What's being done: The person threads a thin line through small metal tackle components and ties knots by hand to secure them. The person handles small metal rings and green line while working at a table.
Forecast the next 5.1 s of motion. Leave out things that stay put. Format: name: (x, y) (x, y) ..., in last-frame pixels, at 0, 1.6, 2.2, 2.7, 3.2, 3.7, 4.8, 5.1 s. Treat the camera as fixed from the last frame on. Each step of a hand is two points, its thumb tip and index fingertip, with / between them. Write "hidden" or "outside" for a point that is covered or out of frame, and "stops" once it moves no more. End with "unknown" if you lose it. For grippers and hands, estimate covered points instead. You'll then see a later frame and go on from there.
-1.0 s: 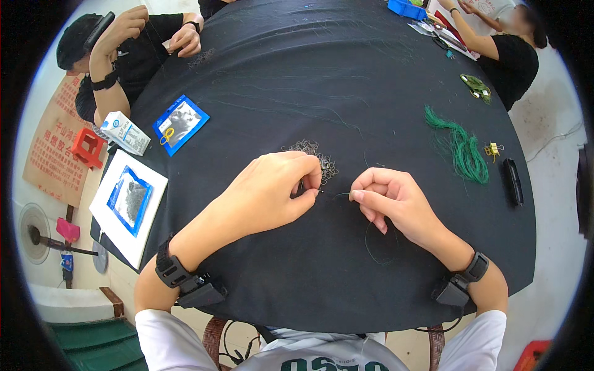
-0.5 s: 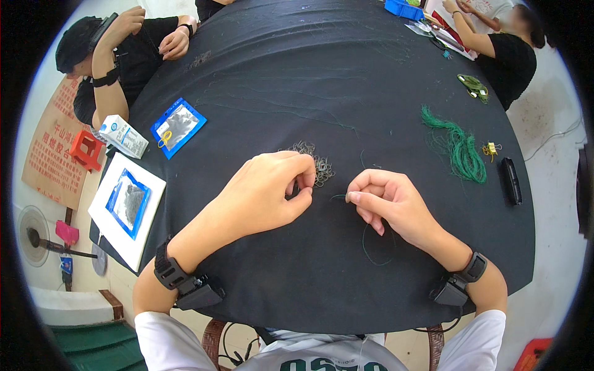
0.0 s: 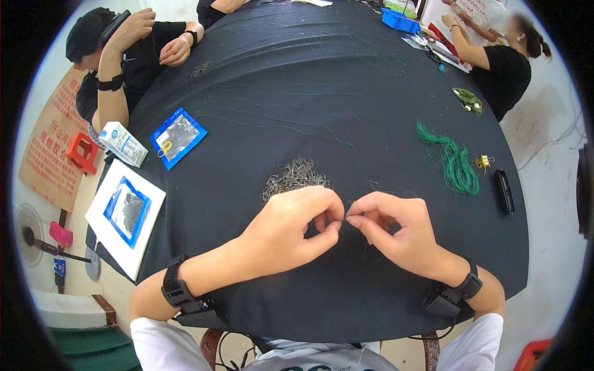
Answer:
thin green line: (348, 216) (361, 236) (357, 234) (357, 234) (356, 232) (357, 231) (355, 236) (354, 235)
small metal hook: (343, 221) (358, 235) (355, 233) stops
left hand: (333, 227)/(336, 218) (348, 241)/(352, 229) (341, 236)/(346, 226) (344, 238)/(350, 229) (342, 237)/(347, 226) (340, 237)/(346, 227) stops
right hand: (354, 218)/(354, 216) (369, 240)/(366, 230) (366, 236)/(356, 230) (364, 236)/(354, 234) (364, 235)/(356, 230) (368, 233)/(364, 224) (360, 240)/(361, 235) (360, 241)/(359, 232)

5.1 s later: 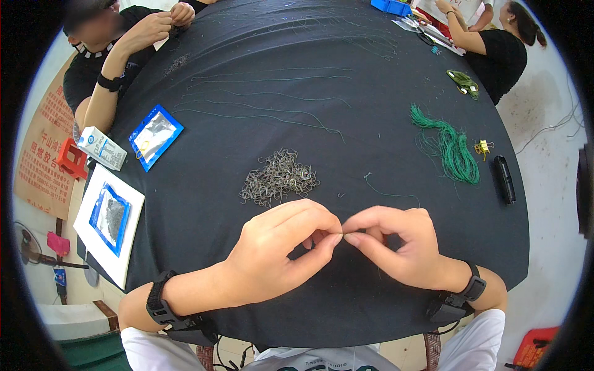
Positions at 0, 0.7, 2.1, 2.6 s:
right hand: (352, 240)/(351, 231) (355, 233)/(349, 237) (362, 230)/(360, 228) (353, 233)/(354, 232)

